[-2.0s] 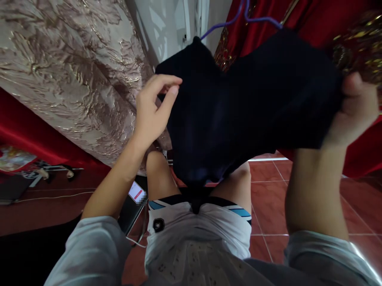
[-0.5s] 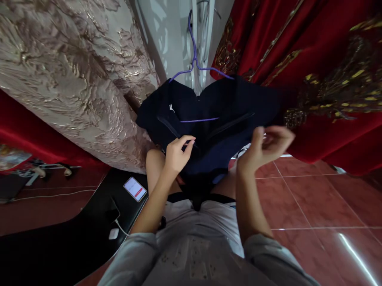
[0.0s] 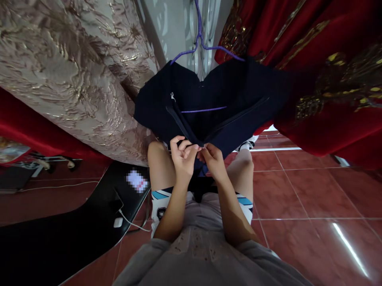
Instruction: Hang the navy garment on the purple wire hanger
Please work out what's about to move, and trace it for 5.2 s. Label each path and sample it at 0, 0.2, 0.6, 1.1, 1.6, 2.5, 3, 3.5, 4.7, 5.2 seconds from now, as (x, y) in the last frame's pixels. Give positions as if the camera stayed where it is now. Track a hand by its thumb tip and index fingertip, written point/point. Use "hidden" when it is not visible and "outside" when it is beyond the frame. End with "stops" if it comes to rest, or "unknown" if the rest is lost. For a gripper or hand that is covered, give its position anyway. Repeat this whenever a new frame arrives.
navy garment: (203, 115) (206, 113) (204, 112) (201, 106) (201, 110) (199, 119) (198, 115) (203, 112) (191, 130) (215, 117)
left hand: (198, 144)/(183, 139) (199, 147)/(187, 140) (198, 151)/(197, 146) (198, 132)/(195, 130) (208, 139)/(207, 139) (198, 86)/(195, 82) (196, 78)/(193, 83) unknown
right hand: (201, 144)/(200, 152) (203, 143)/(202, 150) (200, 147)/(200, 154) (199, 128)/(200, 136) (214, 65)/(211, 87) (202, 93)/(202, 101) (200, 99)/(205, 111) (203, 131)/(204, 138) (213, 107)/(219, 116) (290, 71)/(284, 76)

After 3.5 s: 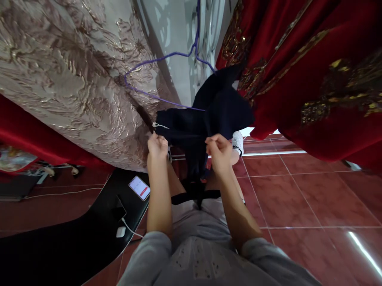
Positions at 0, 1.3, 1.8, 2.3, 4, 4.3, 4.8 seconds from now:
navy garment: (206, 119) (194, 137) (219, 124) (209, 124) (209, 131) (207, 123) (206, 117)
purple wire hanger: (194, 53) (201, 56) (200, 58) (198, 56) (224, 52) (220, 54) (220, 54)
right hand: (206, 138)/(208, 145) (216, 114)/(223, 123) (295, 78)/(288, 83) (302, 70)/(261, 114) (245, 120)/(261, 88) (205, 149)/(210, 148) (203, 156)/(207, 168)

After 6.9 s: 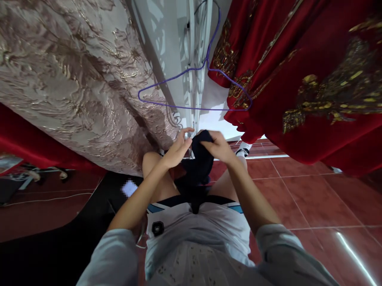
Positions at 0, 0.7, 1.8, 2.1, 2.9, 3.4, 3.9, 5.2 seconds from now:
navy garment: (200, 157) (192, 139) (216, 130) (228, 108) (167, 159) (205, 112) (200, 129) (201, 123)
purple wire hanger: (207, 66) (209, 70) (208, 66) (258, 9) (145, 123) (183, 27) (194, 68) (194, 68)
left hand: (194, 143)/(195, 139) (157, 109)/(157, 106) (164, 97)/(161, 93) (177, 91)/(173, 77) (148, 133)/(146, 132) (175, 132)/(180, 115) (191, 152)/(194, 148) (197, 161)/(195, 162)
right hand: (201, 139)/(197, 139) (215, 119)/(223, 128) (278, 92)/(262, 102) (322, 88)/(303, 95) (211, 140)/(210, 136) (284, 50)/(269, 63) (278, 119)/(283, 115) (198, 152)/(197, 161)

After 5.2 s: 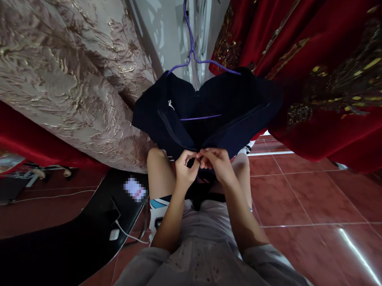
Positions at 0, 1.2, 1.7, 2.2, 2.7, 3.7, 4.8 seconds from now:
navy garment: (203, 119) (214, 116) (220, 125) (197, 161) (196, 175) (191, 153) (189, 143)
left hand: (199, 158)/(197, 159) (141, 119)/(144, 118) (163, 150)/(164, 148) (185, 153)/(189, 153) (189, 178)/(185, 180) (153, 149)/(151, 155) (144, 103)/(150, 105)
right hand: (201, 149)/(199, 158) (194, 144)/(195, 154) (213, 152)/(212, 148) (186, 169)/(186, 153) (205, 154)/(200, 152) (222, 118)/(223, 119) (222, 121)/(231, 124)

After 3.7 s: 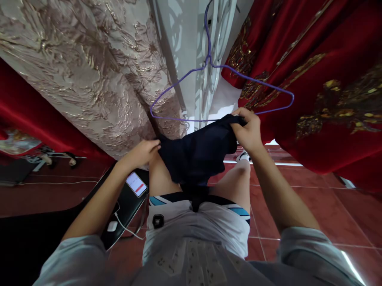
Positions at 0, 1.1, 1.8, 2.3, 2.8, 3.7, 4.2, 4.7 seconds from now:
navy garment: (197, 153) (196, 143) (223, 129) (217, 128) (198, 140) (200, 123) (208, 122) (208, 133)
purple wire hanger: (209, 64) (213, 67) (210, 64) (209, 64) (168, 93) (244, 65) (243, 43) (226, 63)
left hand: (161, 146)/(158, 151) (158, 101)/(162, 103) (168, 91)/(170, 89) (172, 87)/(171, 82) (171, 91)/(172, 101) unknown
right hand: (231, 122)/(232, 123) (231, 124)/(239, 129) (283, 90)/(279, 104) unknown

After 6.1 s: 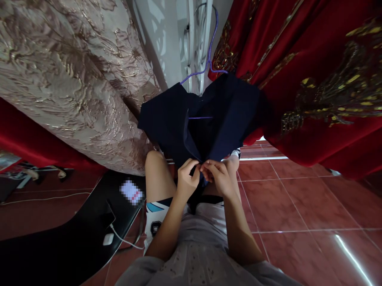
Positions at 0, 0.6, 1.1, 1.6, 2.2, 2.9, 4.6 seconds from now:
navy garment: (200, 123) (199, 125) (206, 125) (212, 124) (193, 172) (194, 148) (211, 129)
purple wire hanger: (208, 68) (208, 68) (208, 68) (208, 68) (208, 68) (217, 67) (208, 66)
left hand: (198, 167)/(202, 170) (201, 159)/(201, 161) (210, 108)/(210, 109) (158, 137)/(158, 142) (190, 151)/(194, 146) (153, 129)/(152, 135) (158, 97)/(161, 96)
right hand: (204, 163)/(202, 172) (219, 103)/(213, 113) (212, 117)/(207, 128) (204, 153)/(201, 160) (194, 160)/(196, 162) (225, 126)/(232, 131) (319, 91)/(269, 118)

